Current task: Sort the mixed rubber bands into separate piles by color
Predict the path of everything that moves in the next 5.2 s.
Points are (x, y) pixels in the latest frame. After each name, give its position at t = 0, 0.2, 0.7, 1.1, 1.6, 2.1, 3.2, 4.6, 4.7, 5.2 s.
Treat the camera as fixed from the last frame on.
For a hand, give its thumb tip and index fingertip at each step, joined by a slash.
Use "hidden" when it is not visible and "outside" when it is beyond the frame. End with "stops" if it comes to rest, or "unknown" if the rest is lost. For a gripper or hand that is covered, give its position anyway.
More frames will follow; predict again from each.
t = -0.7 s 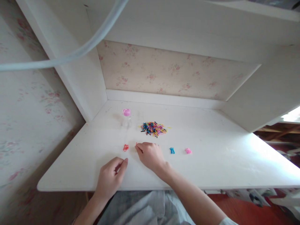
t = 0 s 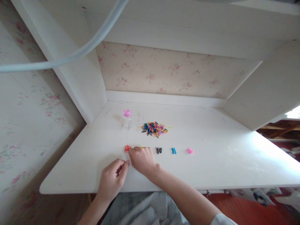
black rubber band: (143, 131) (143, 131) (143, 131) (143, 131) (144, 133) (155, 146) (159, 149) (157, 150) (157, 150) hidden
yellow rubber band: (170, 128) (170, 128) (170, 128) (170, 128) (170, 128) (170, 128) (170, 128) (175, 127) (172, 128) (145, 149)
left hand: (127, 164)/(124, 173) (128, 164)/(125, 172) (130, 160)/(127, 169) (143, 137)/(143, 137) (143, 133)/(142, 135) (157, 150)/(153, 152) (159, 153)/(157, 156) (118, 156)/(118, 156) (118, 156)/(118, 156) (119, 158)/(120, 157)
right hand: (133, 157)/(133, 157) (135, 155)/(133, 156) (174, 161)/(169, 163) (184, 163)/(179, 164) (184, 164)/(178, 164) (183, 165)/(178, 165) (182, 165)/(178, 164) (177, 125)/(175, 127) (174, 127)/(172, 129) (149, 151)/(149, 155)

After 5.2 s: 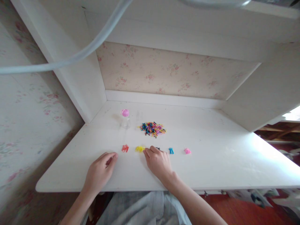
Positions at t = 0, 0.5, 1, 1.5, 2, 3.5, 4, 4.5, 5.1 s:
red rubber band: hidden hidden hidden (142, 129) (142, 129) (126, 151) (125, 150) hidden hidden
left hand: (116, 157)/(117, 156) (116, 157)/(117, 157) (139, 144)/(139, 146) (144, 130)/(141, 129) (142, 130)/(141, 130) (125, 156)/(123, 156) stops
right hand: (146, 151)/(146, 154) (147, 152)/(146, 154) (169, 168)/(165, 170) (167, 169)/(164, 171) (167, 169)/(165, 174) (166, 163)/(163, 170) (159, 134)/(156, 135) (158, 133)/(157, 134) (166, 131)/(166, 136)

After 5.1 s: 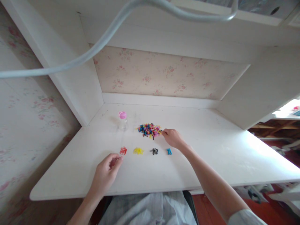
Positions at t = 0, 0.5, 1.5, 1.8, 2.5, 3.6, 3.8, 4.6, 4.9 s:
yellow rubber band: (161, 132) (150, 147) (141, 151) hidden hidden hidden hidden hidden hidden
yellow rubber band: hidden hidden (151, 137) (151, 137) (151, 137) (151, 137) (151, 137) (142, 151) (141, 151)
left hand: (121, 159)/(121, 160) (123, 159)/(122, 160) (131, 156)/(130, 158) (149, 143)/(148, 144) (147, 137)/(146, 138) (131, 163)/(131, 160) (125, 162)/(126, 160) (127, 163)/(128, 161) (127, 164)/(129, 160)
right hand: (164, 132)/(164, 137) (153, 147)/(153, 151) (163, 164)/(163, 171) (169, 167)/(167, 173) (168, 168)/(168, 175) (160, 145)/(158, 147) (154, 139)/(154, 142) (146, 152)/(145, 156) (146, 154)/(145, 158)

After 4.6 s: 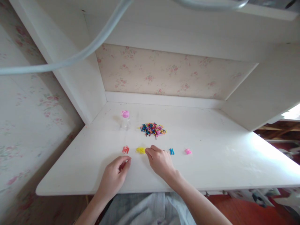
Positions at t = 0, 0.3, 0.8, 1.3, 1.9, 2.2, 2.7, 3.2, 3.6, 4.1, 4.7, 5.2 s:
left hand: (129, 162)/(131, 160) (130, 163)/(131, 159) (142, 154)/(143, 153) (151, 132)/(149, 130) (151, 131)/(149, 130) (150, 130)/(147, 130) (148, 125)/(146, 128) (146, 125)/(145, 126) (145, 125)/(145, 125) (146, 124)/(146, 121) (147, 125)/(149, 122) (149, 125)/(150, 123)
right hand: (149, 152)/(148, 155) (148, 154)/(147, 157) (178, 160)/(174, 159) (184, 163)/(178, 163) (184, 165)/(178, 164) stops

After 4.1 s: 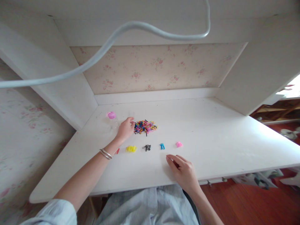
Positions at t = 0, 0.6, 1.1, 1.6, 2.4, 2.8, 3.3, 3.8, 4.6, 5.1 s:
pink rubber band: hidden hidden hidden (139, 123) (140, 123) (156, 129) (177, 143) stops
left hand: (134, 123)/(135, 119) (134, 124)/(137, 121) (137, 123)/(139, 122) (138, 123)/(139, 123) (138, 123)/(141, 123) (155, 131)/(157, 130) (176, 145)/(176, 144) (173, 140)/(173, 140) (169, 138)/(168, 141) (115, 159)/(116, 157)
right hand: (169, 160)/(166, 159) (169, 159)/(166, 159) (169, 160)/(166, 159) (169, 159)/(166, 159) (170, 160)/(166, 159) (169, 160)/(165, 159) (170, 160)/(166, 160) (170, 161)/(166, 161) (170, 162)/(165, 160) (178, 145)/(180, 140)

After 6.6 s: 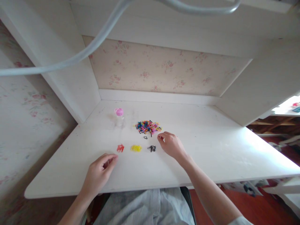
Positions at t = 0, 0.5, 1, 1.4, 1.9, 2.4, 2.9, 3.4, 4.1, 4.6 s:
pink rubber band: hidden (158, 126) (160, 126) (162, 124) (165, 125) (165, 129) (165, 129) (166, 128) (185, 147) (181, 148)
left hand: (116, 160)/(117, 159) (116, 161)/(118, 160) (117, 161)/(118, 161) (117, 161)/(118, 161) (118, 162)/(118, 161) (118, 162)/(119, 161) (120, 162)/(120, 161) (120, 162)/(120, 161) (124, 159)/(125, 158) (152, 137)/(152, 138)
right hand: (161, 137)/(158, 138) (158, 126)/(155, 126) (161, 127)/(159, 128) (164, 124)/(162, 125) (166, 124)/(165, 125) (175, 137)/(172, 139) (185, 141)/(183, 144) (167, 128)/(166, 130) (189, 149)/(185, 150) (189, 150)/(186, 149)

